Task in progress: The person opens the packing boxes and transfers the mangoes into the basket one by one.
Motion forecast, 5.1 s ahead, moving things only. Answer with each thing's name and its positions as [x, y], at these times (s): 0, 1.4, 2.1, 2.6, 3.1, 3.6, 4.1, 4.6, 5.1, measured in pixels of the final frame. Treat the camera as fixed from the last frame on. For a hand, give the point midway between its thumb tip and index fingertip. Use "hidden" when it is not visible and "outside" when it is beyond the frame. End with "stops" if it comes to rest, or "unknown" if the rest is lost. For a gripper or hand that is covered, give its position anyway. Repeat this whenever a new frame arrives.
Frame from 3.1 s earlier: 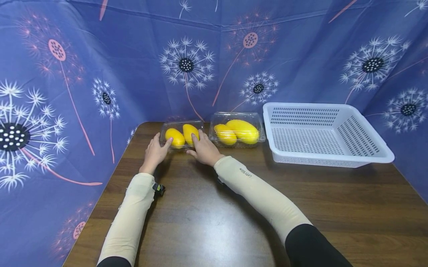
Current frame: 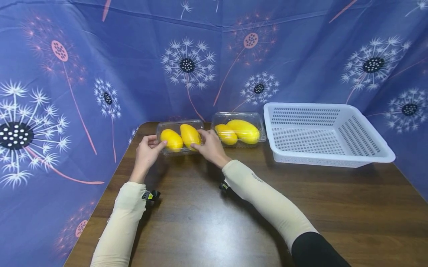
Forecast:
clear plastic clamshell box: [181, 137] [198, 147] [216, 161] [220, 165] stops
yellow mango: [191, 137] [210, 147] [227, 161] [231, 165] stops
yellow mango: [172, 140] [189, 150] [206, 163] [211, 166] stops
left hand: [163, 139] [179, 151] [199, 165] [204, 168] [203, 168] [202, 169] [200, 177] [206, 181] [222, 187]
right hand: [197, 138] [220, 151] [239, 166] [243, 172] [244, 172] [244, 174] [248, 177] [248, 183] [248, 183]

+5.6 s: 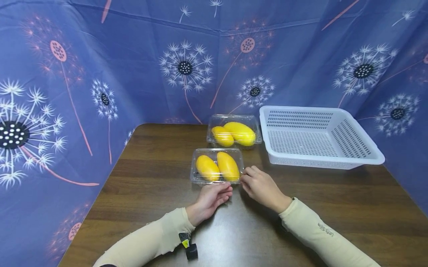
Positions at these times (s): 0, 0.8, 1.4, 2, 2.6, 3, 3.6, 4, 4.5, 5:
left hand: [235, 186] [244, 186] [243, 185] [243, 187] [243, 187] [239, 187] [227, 184] [218, 182] [213, 181] [212, 182]

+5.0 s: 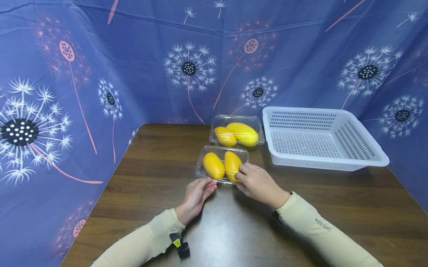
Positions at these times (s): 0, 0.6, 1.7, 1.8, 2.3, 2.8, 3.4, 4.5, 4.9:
left hand: [214, 181] [215, 181] [215, 183] [216, 183] [219, 183] [220, 185] [219, 187] [205, 179] [202, 169]
right hand: [241, 182] [224, 181] [217, 177] [218, 177] [218, 171] [221, 160] [228, 158] stops

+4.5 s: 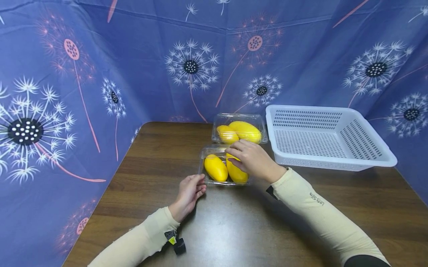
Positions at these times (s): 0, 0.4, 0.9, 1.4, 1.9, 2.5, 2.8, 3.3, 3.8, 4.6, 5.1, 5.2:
yellow mango: [237, 170] [237, 170] [237, 170] [237, 170] [238, 173] [240, 178] stops
yellow mango: [216, 168] [216, 168] [216, 168] [216, 168] [217, 174] [218, 180] stops
left hand: [207, 178] [204, 167] [208, 163] [208, 164] [209, 169] [209, 174] stops
right hand: [231, 157] [231, 157] [230, 152] [231, 139] [234, 125] [234, 123] [233, 123] [234, 123] [236, 126] [240, 137] [241, 148] [241, 150]

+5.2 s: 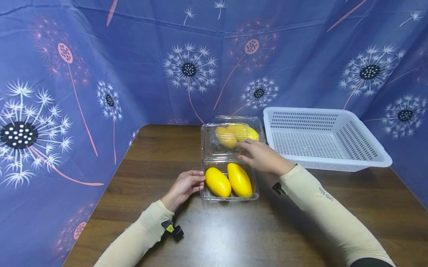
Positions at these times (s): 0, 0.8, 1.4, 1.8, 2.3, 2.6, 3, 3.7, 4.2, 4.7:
right hand: [240, 152] [238, 170] [236, 176] [236, 180] [235, 180] [234, 179] [235, 179] [235, 177] stops

